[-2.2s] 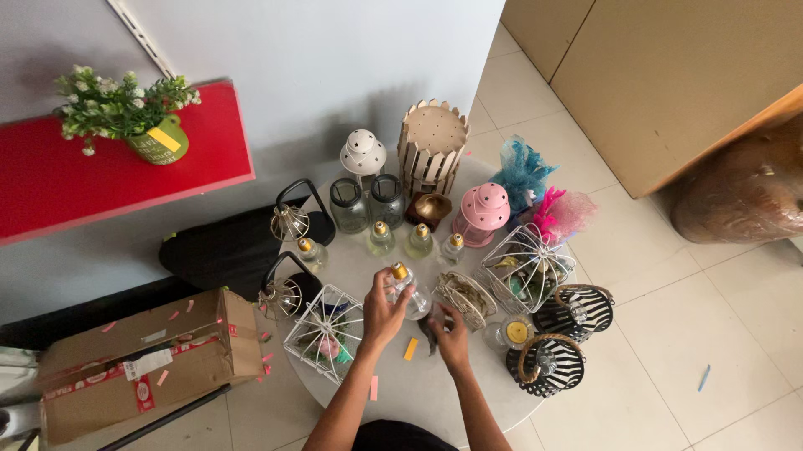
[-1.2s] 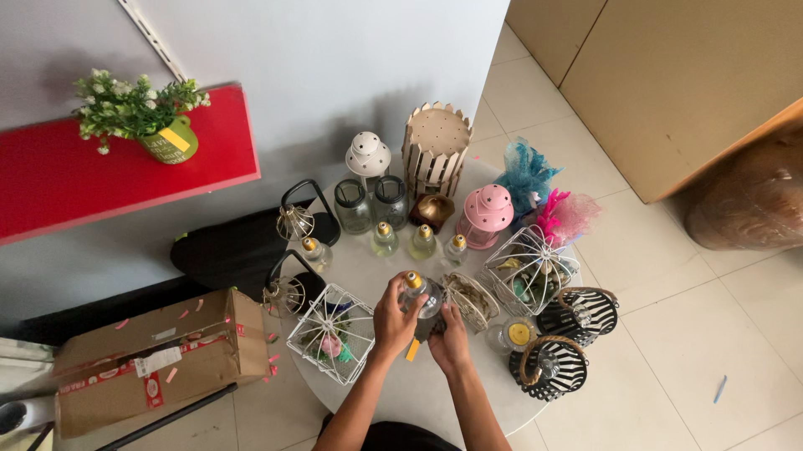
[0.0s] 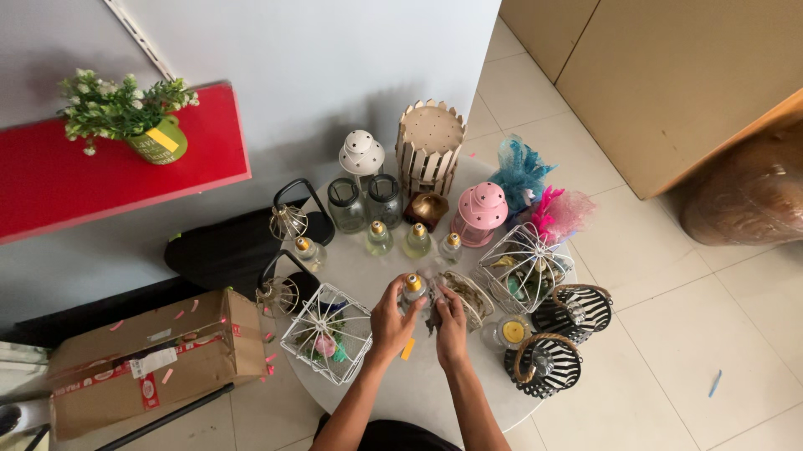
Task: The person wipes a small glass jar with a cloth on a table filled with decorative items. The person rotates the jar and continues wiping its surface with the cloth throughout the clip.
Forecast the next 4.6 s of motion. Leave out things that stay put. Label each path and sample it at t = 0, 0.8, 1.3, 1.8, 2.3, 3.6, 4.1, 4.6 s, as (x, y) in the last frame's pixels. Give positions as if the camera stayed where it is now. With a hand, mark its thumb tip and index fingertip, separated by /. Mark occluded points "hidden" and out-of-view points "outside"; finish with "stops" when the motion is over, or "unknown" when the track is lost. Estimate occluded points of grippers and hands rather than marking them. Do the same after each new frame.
bulb-shaped glass jar with gold cap: (414, 296) (417, 299) (421, 314) (421, 310) (423, 311) (406, 295) stops
grey wiping cloth: (434, 308) (434, 301) (428, 283) (420, 285) (429, 280) (423, 298) stops
left hand: (424, 298)/(407, 274) (423, 296)/(410, 273) (427, 307)/(413, 286) (423, 306)/(409, 283) (424, 305)/(415, 285) (398, 288)/(395, 272) (400, 287)/(397, 269) (414, 293)/(403, 272)
right hand: (440, 299)/(437, 285) (437, 301)/(433, 286) (428, 299)/(432, 278) (435, 296)/(433, 282) (433, 297)/(440, 277) (420, 305)/(425, 291) (420, 307)/(423, 294) (426, 303)/(428, 286)

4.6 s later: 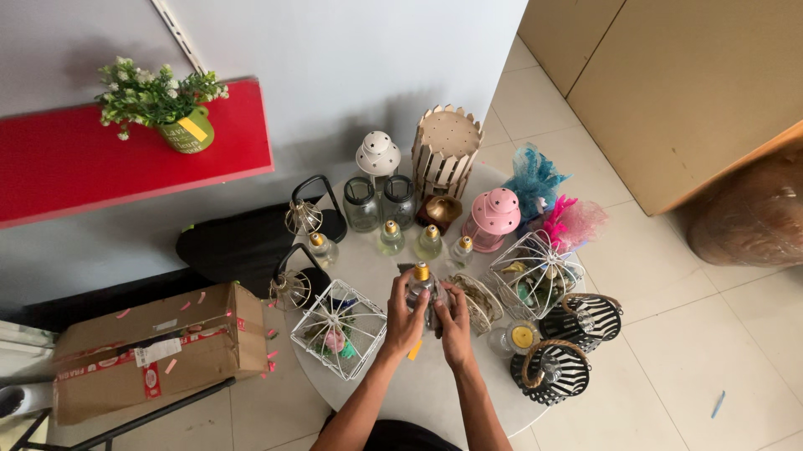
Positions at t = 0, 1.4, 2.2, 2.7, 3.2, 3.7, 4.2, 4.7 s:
grey wiping cloth: (438, 301) (443, 303) (441, 304) (440, 304) (443, 304) (440, 310) (439, 302) (436, 283)

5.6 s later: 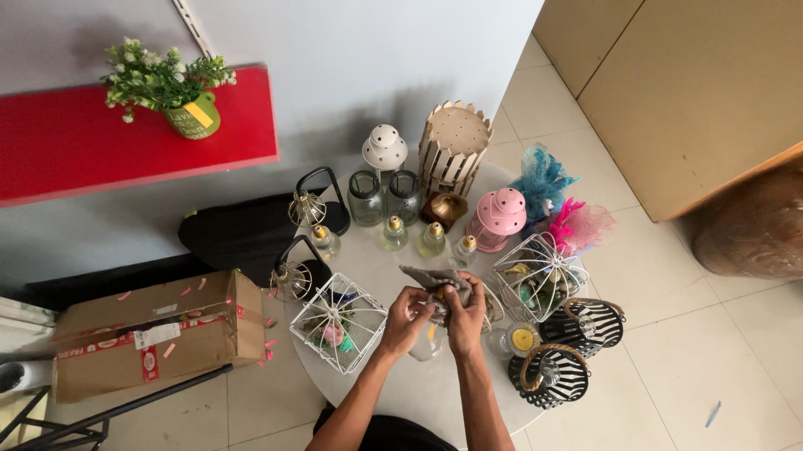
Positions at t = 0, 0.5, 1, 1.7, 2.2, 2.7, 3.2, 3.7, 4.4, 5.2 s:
bulb-shaped glass jar with gold cap: (430, 326) (428, 316) (428, 313) (436, 325) (457, 309) (450, 297) (439, 285) (435, 287) (434, 290) (428, 296)
grey wiping cloth: (435, 282) (427, 279) (439, 281) (437, 284) (460, 278) (448, 271) (446, 308) (458, 297) (445, 319) (447, 316)
left hand: (433, 306)/(428, 298) (433, 306)/(421, 293) (430, 301)/(419, 290) (442, 312)/(432, 299) (457, 337)/(451, 289) (452, 327)/(437, 285) (431, 301)/(424, 279) (438, 307)/(427, 282) (441, 309)/(420, 273) (445, 314)/(422, 283)
right hand: (449, 288)/(458, 276) (441, 291)/(449, 273) (438, 299)/(452, 280) (456, 293)/(460, 283) (479, 290)/(484, 282) (471, 290)/(472, 278) (453, 301)/(453, 286) (451, 300)/(462, 280) (459, 302)/(453, 289) (459, 299)/(445, 285)

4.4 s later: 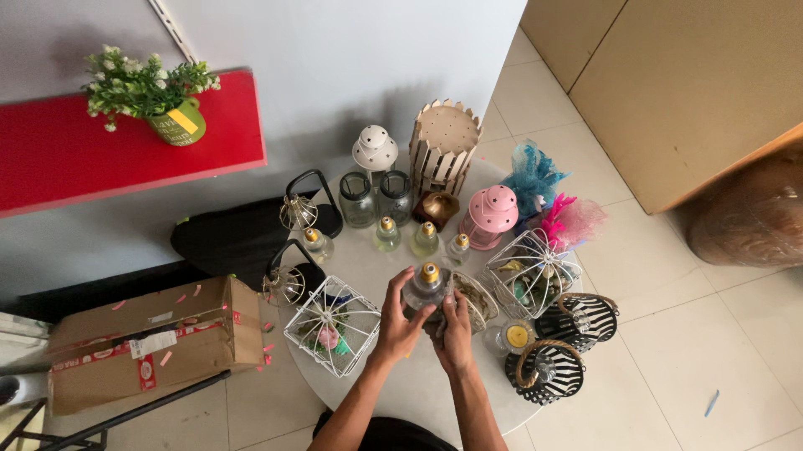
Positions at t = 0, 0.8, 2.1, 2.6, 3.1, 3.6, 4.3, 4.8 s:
grey wiping cloth: (438, 318) (439, 315) (438, 318) (439, 320) (438, 320) (444, 303) (448, 297) (440, 273)
left hand: (433, 308)/(411, 272) (437, 313)/(413, 282) (435, 312)/(410, 276) (436, 316)/(401, 271) (430, 308)/(409, 275) (437, 315)/(406, 273) (433, 322)/(413, 275) (440, 333)/(425, 283)
right hand: (451, 301)/(445, 288) (451, 297)/(437, 284) (449, 300)/(441, 290) (452, 299)/(445, 281) (449, 299)/(437, 286) (447, 299)/(443, 281) (453, 293)/(447, 277) (453, 289)/(453, 269)

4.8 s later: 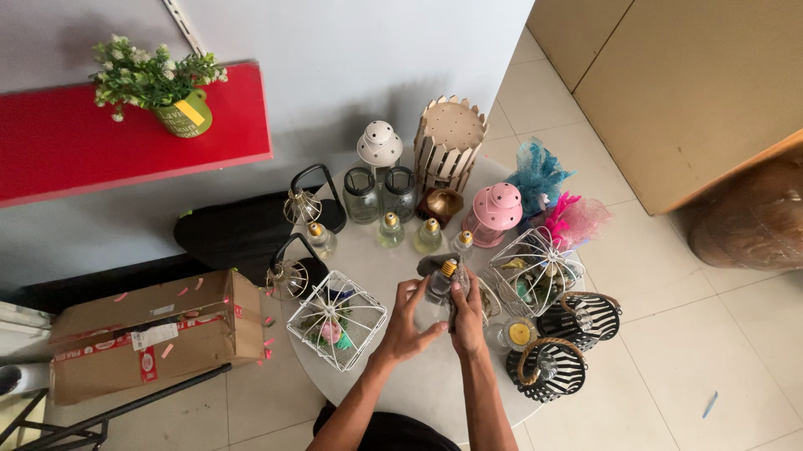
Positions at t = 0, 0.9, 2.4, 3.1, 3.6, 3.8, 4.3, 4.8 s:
bulb-shaped glass jar with gold cap: (437, 293) (438, 310) (432, 300) (428, 294) (423, 283) stops
grey wiping cloth: (443, 268) (446, 273) (448, 268) (451, 291) (439, 304) (438, 293) stops
left hand: (443, 328)/(428, 278) (430, 327)/(425, 285) (426, 319)/(426, 283) (426, 310)/(421, 277) (425, 301)/(411, 269) (426, 306)/(408, 273) stops
right hand: (456, 284)/(456, 265) (466, 281)/(462, 267) (461, 290)/(455, 277) (453, 296)/(452, 280) (446, 299)/(438, 283) (443, 296)/(446, 282) (438, 293)/(443, 279) (436, 294)/(438, 283)

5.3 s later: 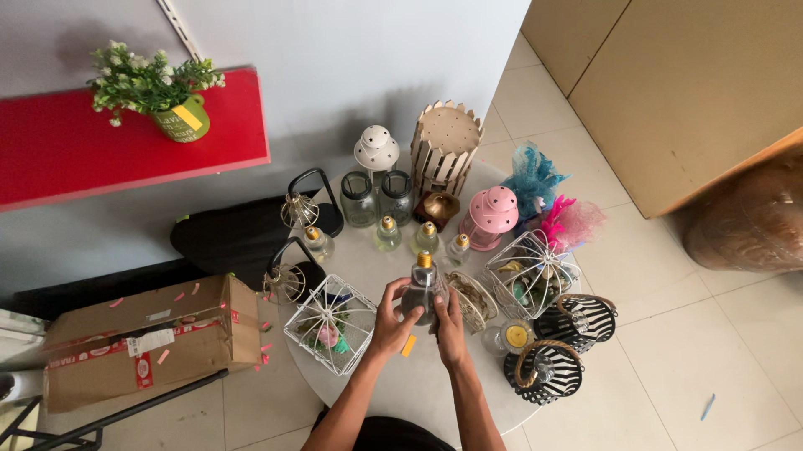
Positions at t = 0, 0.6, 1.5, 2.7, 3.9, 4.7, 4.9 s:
grey wiping cloth: (438, 299) (449, 292) (434, 308) (433, 311) (443, 273) (434, 270) (436, 269)
left hand: (422, 311)/(411, 282) (437, 329)/(417, 284) (427, 310)/(404, 276) (429, 303)/(402, 271) (416, 307)/(414, 280) (432, 321)/(414, 284) (430, 324)/(419, 286)
right hand: (438, 297)/(433, 287) (441, 295)/(442, 282) (441, 299)/(437, 284) (436, 300)/(434, 286) (443, 284)/(445, 266) (437, 287)/(440, 272) (439, 285)/(443, 273)

